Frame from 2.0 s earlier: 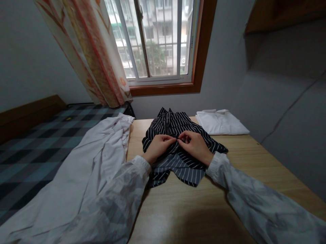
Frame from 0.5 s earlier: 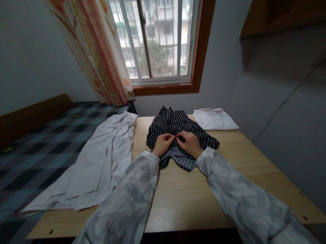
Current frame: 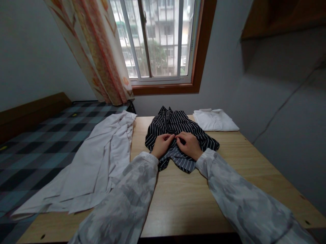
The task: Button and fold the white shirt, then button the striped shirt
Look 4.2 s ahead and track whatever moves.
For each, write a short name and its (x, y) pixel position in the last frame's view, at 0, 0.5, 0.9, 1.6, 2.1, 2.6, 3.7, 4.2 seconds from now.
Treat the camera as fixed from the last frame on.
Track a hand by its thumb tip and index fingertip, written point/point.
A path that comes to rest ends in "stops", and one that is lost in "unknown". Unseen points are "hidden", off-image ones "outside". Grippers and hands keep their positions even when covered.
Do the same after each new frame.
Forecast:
left hand: (176, 135)/(176, 138) (175, 136)/(175, 138) (175, 136)/(174, 138) (175, 137)/(176, 139) (175, 137)/(175, 138) (173, 136)/(174, 138) (173, 135)/(172, 137) (167, 132)/(167, 134)

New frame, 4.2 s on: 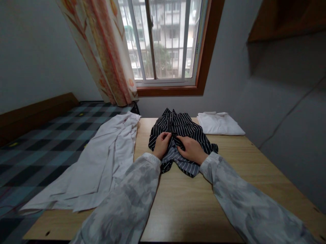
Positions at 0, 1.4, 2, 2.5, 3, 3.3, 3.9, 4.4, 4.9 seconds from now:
left hand: (172, 133)/(172, 136) (163, 133)/(158, 143) (167, 135)/(162, 144) (170, 138)/(164, 146) (170, 137)/(165, 146) (173, 142)/(166, 148) (173, 139)/(166, 146) (173, 141)/(167, 147) (175, 146)/(169, 149)
right hand: (179, 147)/(176, 137) (186, 141)/(186, 138) (189, 135)/(190, 137) (188, 138)/(185, 135) (181, 142)/(181, 142) (179, 140)/(180, 140) (178, 149)/(175, 142) (175, 144)/(180, 145) (174, 144)/(174, 146)

